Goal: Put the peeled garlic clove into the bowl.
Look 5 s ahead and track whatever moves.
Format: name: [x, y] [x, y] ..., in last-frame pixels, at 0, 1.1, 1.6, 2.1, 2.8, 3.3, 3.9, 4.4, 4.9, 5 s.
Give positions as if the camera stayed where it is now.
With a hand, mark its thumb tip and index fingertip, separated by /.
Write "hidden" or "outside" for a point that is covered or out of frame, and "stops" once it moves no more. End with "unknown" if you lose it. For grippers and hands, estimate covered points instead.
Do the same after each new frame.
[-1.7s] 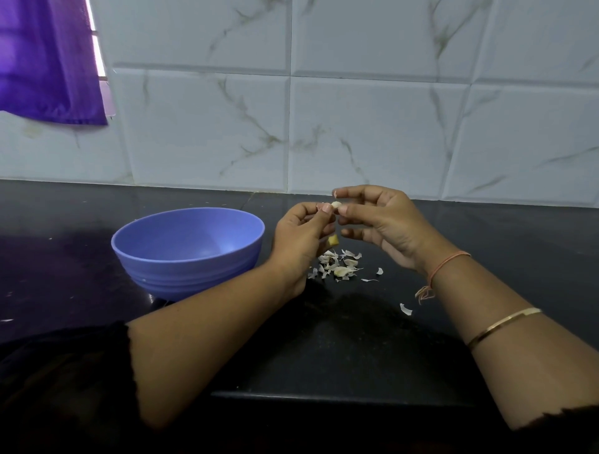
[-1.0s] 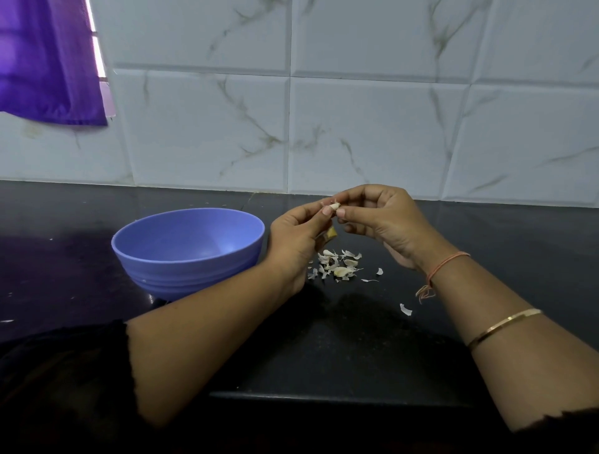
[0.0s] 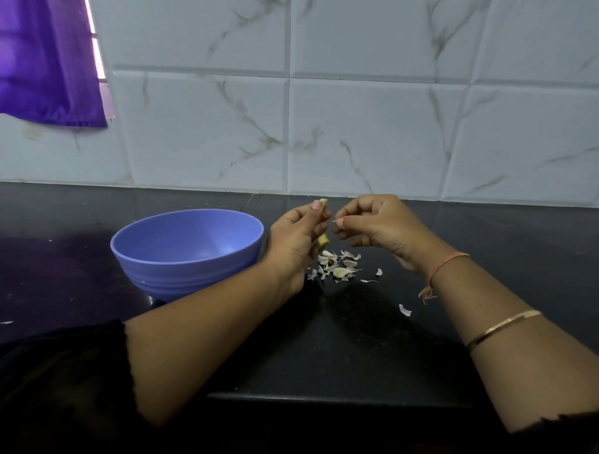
small garlic clove: [323, 202] [336, 208] [324, 203] [319, 202] [333, 207] [333, 207] [335, 208] [349, 198] [331, 208] [329, 209]
left hand: [323, 200]/[328, 208] [336, 210]/[339, 210] [325, 202]/[331, 208] [319, 200]/[328, 204] [334, 206]/[339, 214] [332, 207]/[323, 200] [337, 210]/[338, 217] [331, 205]/[334, 217] [335, 204]/[332, 214] [331, 202]/[331, 213]
right hand: [335, 223]/[335, 221] [335, 208]/[337, 209] [337, 216]/[336, 219] [336, 229]/[338, 221] [336, 203]/[334, 207] [333, 208]/[328, 207] [336, 206]/[333, 206] [348, 197]/[346, 194] [331, 214]/[332, 212] [329, 216]/[331, 209]

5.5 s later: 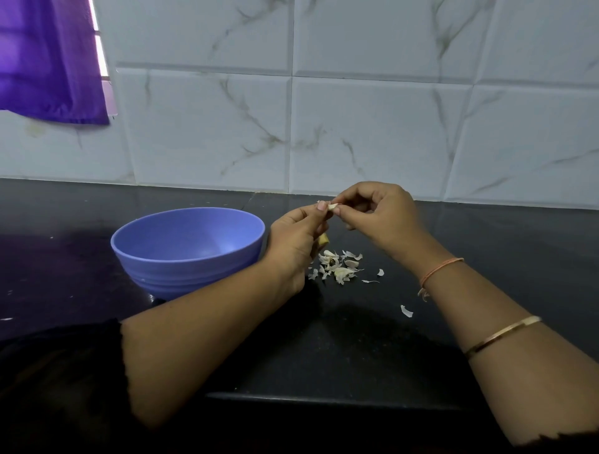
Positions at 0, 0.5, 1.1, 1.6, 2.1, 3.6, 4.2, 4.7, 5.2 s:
small garlic clove: [332, 207] [331, 210] [332, 205] [326, 208] [328, 210] [333, 211] [332, 211] [267, 184] hidden
left hand: [329, 203]/[335, 209] [329, 202]/[333, 212] [328, 201]/[329, 205] [323, 196]/[330, 207] [326, 197]/[328, 214] [333, 210]/[334, 221] [320, 208]/[324, 218] [313, 215]/[317, 225] [312, 219]/[321, 221]
right hand: [333, 207]/[330, 205] [339, 208]/[345, 216] [335, 220]/[342, 228] [335, 224]/[341, 220] [324, 219]/[323, 208] [326, 221]/[326, 207] [335, 208]/[331, 215] [267, 185]/[269, 175] [297, 184]/[291, 186]

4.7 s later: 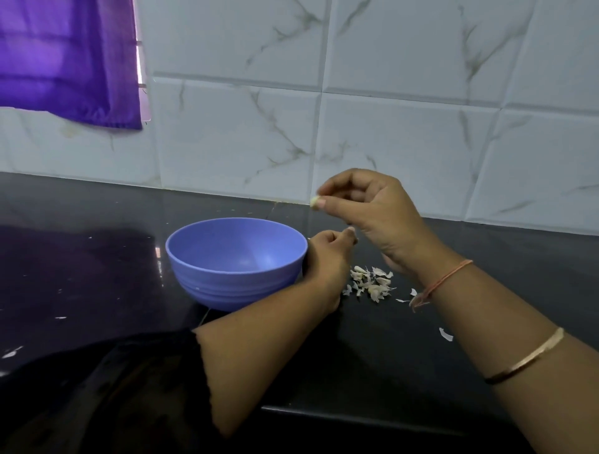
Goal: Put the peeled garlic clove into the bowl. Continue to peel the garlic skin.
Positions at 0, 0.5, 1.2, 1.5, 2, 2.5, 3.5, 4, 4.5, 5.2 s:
scrap of garlic skin: hidden hidden [359, 270] [361, 247] [366, 240] [381, 256] [396, 270] stops
left hand: [349, 231]/[354, 242] [346, 235]/[357, 238] [340, 232]/[343, 230] [340, 228]/[343, 230] [350, 227]/[354, 232] [349, 228]/[355, 234] [346, 228]/[351, 232] [373, 232]/[381, 229] [372, 230]/[368, 225] [370, 223]/[369, 224]
right hand: [316, 202]/[319, 193] [339, 201]/[331, 203] [356, 265]/[364, 270] [358, 251]/[360, 249] [360, 244]/[362, 239] [380, 259]/[376, 251] [382, 261]/[380, 256] [374, 232]/[372, 225] [376, 230]/[368, 222] [371, 232]/[371, 228]

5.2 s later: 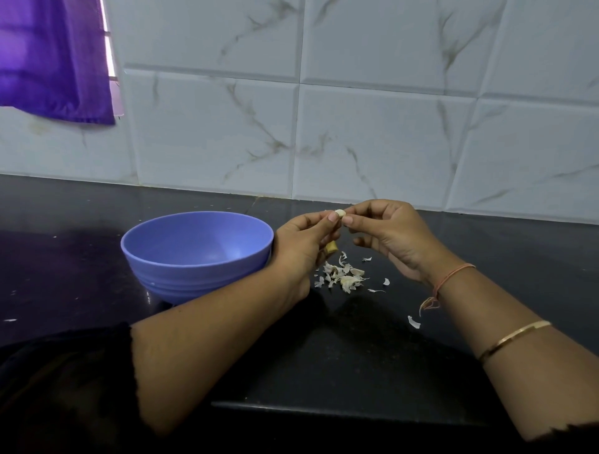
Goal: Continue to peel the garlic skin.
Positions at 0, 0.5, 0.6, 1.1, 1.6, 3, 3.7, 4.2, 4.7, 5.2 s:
right hand: [342, 223]/[341, 218] [344, 222]/[345, 221] [344, 220]/[344, 221] [344, 222]/[351, 229] [344, 223]/[344, 222] [343, 224]/[342, 227] [346, 221]/[344, 225] [347, 221]/[350, 223] [356, 213]/[354, 228] [345, 214]/[341, 222]

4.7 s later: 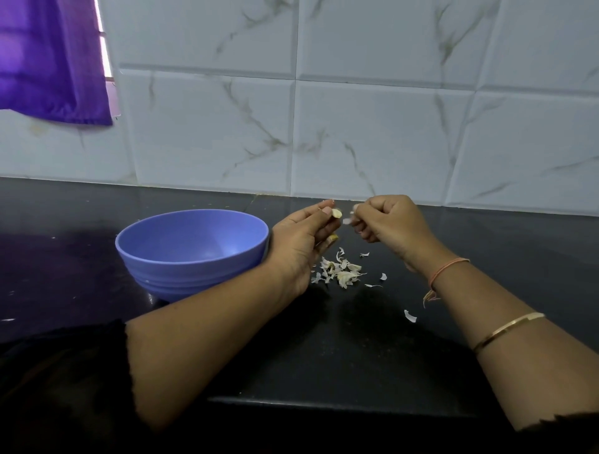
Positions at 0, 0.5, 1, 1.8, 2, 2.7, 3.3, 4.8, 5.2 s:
right hand: [352, 208]/[351, 224] [341, 210]/[337, 217] [341, 216]/[342, 222] [340, 219]/[341, 226] [337, 222]/[339, 227] [339, 221]/[337, 225] [337, 223]/[337, 227] [340, 220]/[342, 224] [355, 214]/[354, 229]

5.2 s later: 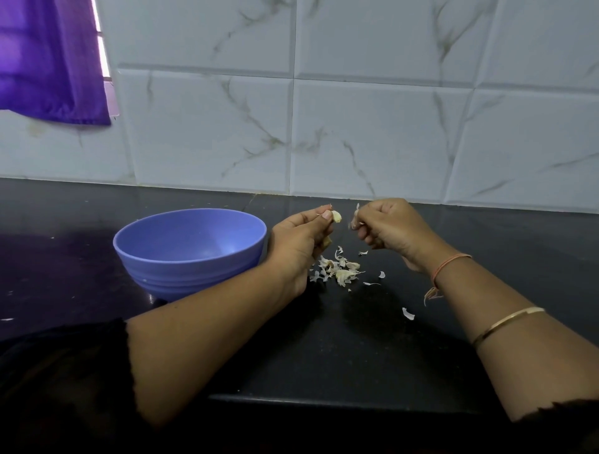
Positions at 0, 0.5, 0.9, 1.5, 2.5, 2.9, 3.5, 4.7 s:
right hand: [354, 213]/[352, 227] [345, 210]/[336, 217] [332, 222]/[336, 215] [335, 221]/[330, 214] [347, 203]/[348, 211] [337, 211]/[334, 206] [346, 225]/[338, 219] [337, 219]/[339, 226]

